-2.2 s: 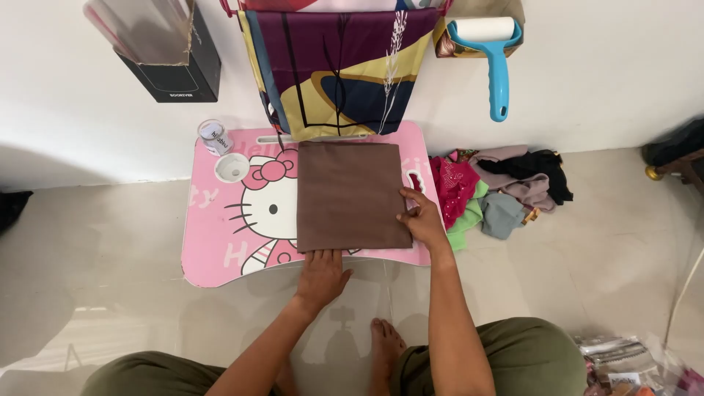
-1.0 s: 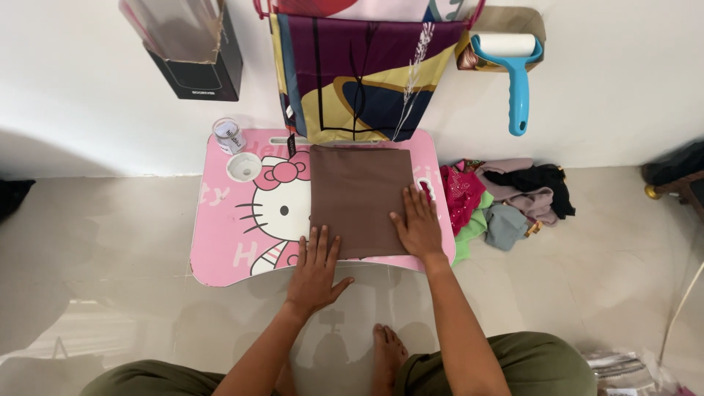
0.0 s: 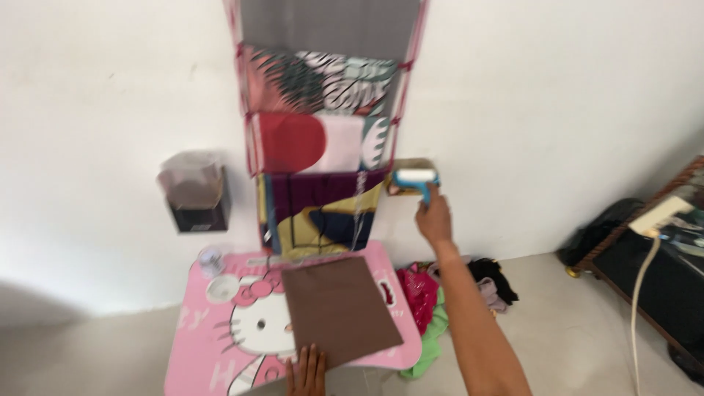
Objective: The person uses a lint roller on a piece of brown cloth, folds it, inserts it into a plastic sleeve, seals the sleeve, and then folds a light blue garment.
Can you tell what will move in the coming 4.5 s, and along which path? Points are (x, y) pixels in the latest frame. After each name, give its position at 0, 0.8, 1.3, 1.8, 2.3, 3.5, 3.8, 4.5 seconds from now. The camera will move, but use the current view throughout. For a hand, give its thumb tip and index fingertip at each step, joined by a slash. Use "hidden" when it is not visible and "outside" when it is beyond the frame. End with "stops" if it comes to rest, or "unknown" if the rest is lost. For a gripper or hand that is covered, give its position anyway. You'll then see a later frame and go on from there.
blue lint roller: (422, 188) (314, 299) (357, 343) (325, 285) (361, 312) (365, 273) (327, 344) (417, 334)
left hand: (320, 368)/(321, 352) outside/(320, 368) (327, 389)/(327, 362) (332, 387)/(326, 368) (336, 382)/(335, 356) (342, 378)/(320, 346) (299, 358)/(290, 342) (309, 363)/(296, 342)
right hand: (424, 205)/(428, 183) (321, 314)/(314, 294) (366, 363)/(361, 342) (332, 295)/(327, 281) (371, 328)/(364, 311) (374, 282)/(369, 264) (345, 349)/(333, 338) (428, 355)/(423, 332)

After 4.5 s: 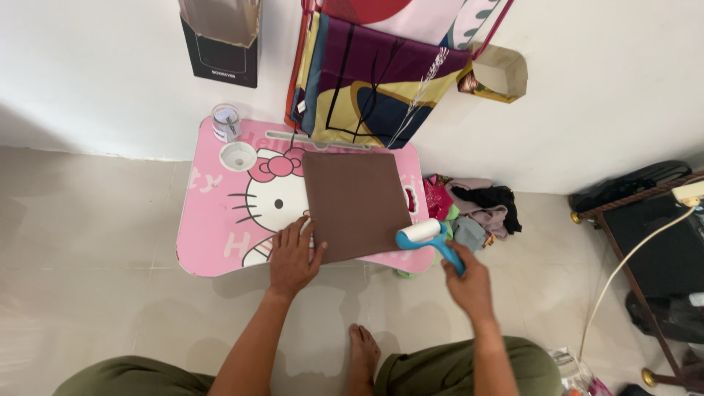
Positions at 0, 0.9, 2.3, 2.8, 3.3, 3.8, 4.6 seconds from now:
brown cloth: (355, 205) (355, 205) (355, 205) (346, 214) (336, 215) (329, 211) (331, 211)
blue lint roller: (437, 242) (390, 169) (503, 91) stops
left hand: (324, 242)/(315, 220) (328, 248)/(318, 224) (316, 255)/(330, 228) (308, 273)/(321, 254) (293, 218)/(291, 227) (291, 190)/(286, 195) (287, 193)/(283, 191)
right hand: (444, 264)/(445, 243) (389, 186)/(397, 168) (498, 117)/(548, 97) (360, 265)/(346, 232) (386, 225)/(385, 220) (375, 202)/(378, 205) (375, 205)/(382, 206)

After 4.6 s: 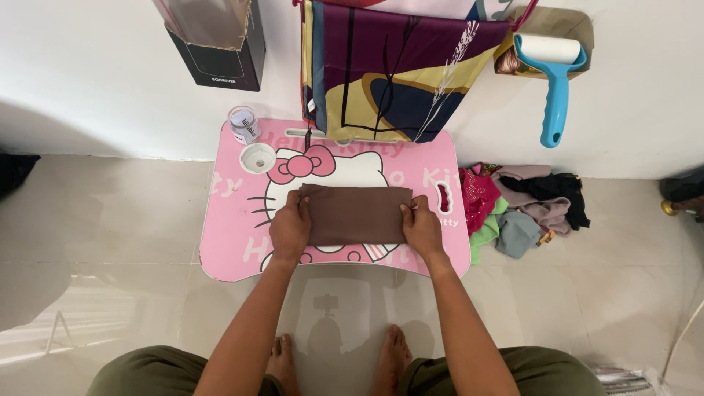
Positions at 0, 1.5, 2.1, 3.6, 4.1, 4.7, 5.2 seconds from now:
brown cloth: (354, 216) (355, 216) (346, 215) (391, 207) (385, 207) stops
blue lint roller: (554, 72) (554, 72) (554, 72) (554, 72) (554, 72) (586, 138) (409, 222)
left hand: (304, 201)/(301, 197) (305, 218)/(294, 205) (334, 225)/(319, 197) (358, 262)/(358, 241) (353, 259)/(354, 249) (361, 265)/(365, 252) (364, 271)/(370, 259)
right hand: (403, 208)/(411, 209) (407, 216)/(413, 210) (363, 222)/(376, 190) (406, 251)/(424, 225) (545, 145)/(576, 134) (565, 171)/(596, 145) (412, 239)/(419, 222)

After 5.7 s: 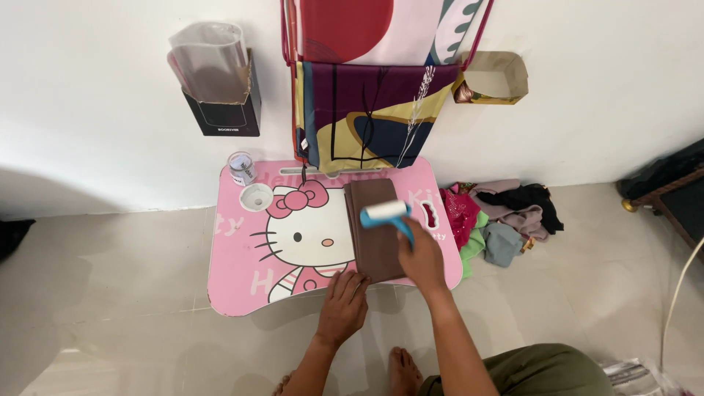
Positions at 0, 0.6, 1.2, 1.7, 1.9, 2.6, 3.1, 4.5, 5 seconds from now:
blue lint roller: (394, 221) (351, 195) (410, 234) (386, 191) (398, 233) (365, 210) (376, 217) (425, 202) (514, 83)
left hand: (362, 294)/(366, 277) (359, 300)/(365, 276) (379, 304)/(388, 272) (379, 307)/(391, 277) (377, 305)/(386, 276) (359, 296)/(367, 273) (368, 299)/(358, 270) (360, 290)/(371, 274) (353, 288)/(367, 272)
right hand: (403, 238)/(403, 220) (358, 206)/(356, 191) (415, 247)/(418, 233) (389, 202)/(393, 188) (401, 250)/(406, 232) (369, 225)/(372, 211) (378, 235)/(380, 219) (432, 215)/(434, 203) (507, 107)/(521, 90)

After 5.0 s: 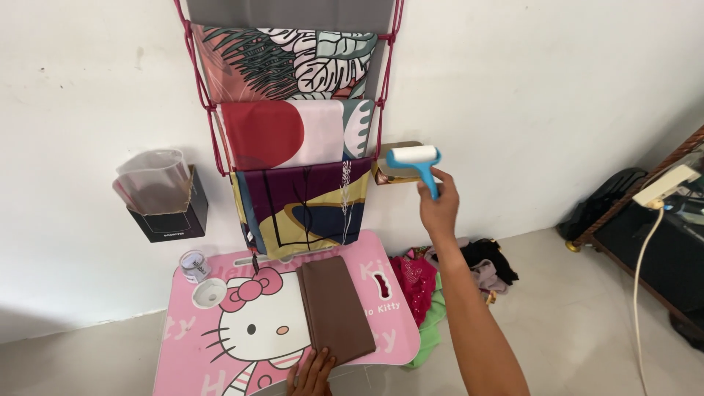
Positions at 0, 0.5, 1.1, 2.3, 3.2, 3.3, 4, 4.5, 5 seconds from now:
brown cloth: (336, 310) (336, 310) (333, 321) (336, 323) (337, 319) (333, 309) (321, 311) (331, 323) (336, 335)
blue lint roller: (421, 167) (408, 175) (414, 177) stops
left hand: (321, 377)/(332, 357) (325, 374)/(334, 343) (334, 380)/(337, 367) (297, 310)/(292, 292) (306, 315)/(304, 297) (301, 305)/(301, 290) (342, 357)/(324, 313) (343, 370)/(341, 336) (338, 365)/(342, 348)
right hand: (421, 186)/(430, 171) (411, 192)/(420, 179) (343, 376)/(333, 347) (372, 300)/(375, 301) (372, 285)/(369, 284) (374, 285)/(370, 281) (368, 331)/(362, 312) (374, 360)/(368, 343) (383, 373)/(367, 355)

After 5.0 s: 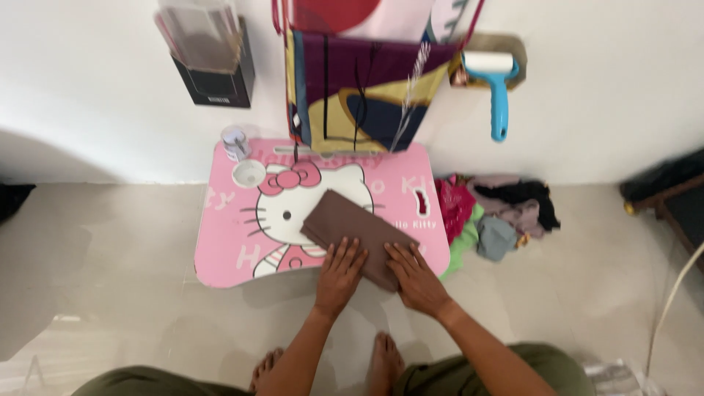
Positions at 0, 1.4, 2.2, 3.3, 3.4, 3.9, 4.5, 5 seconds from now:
brown cloth: (361, 239) (341, 228) (338, 232) (341, 225) (341, 228) (339, 239) (350, 219) (351, 215)
left hand: (360, 264)/(368, 249) (338, 244)/(333, 257) (328, 242)/(312, 240) (350, 243)/(314, 215) (358, 273)/(337, 223) (321, 264)/(335, 242) (343, 218)/(314, 198) (351, 226)/(344, 203)
right hand: (401, 280)/(389, 261) (359, 216)/(360, 218) (351, 211)/(362, 208) (357, 203)/(355, 188) (367, 198)/(368, 185) (358, 265)/(346, 233) (369, 199)/(376, 195) (362, 213)/(366, 189)

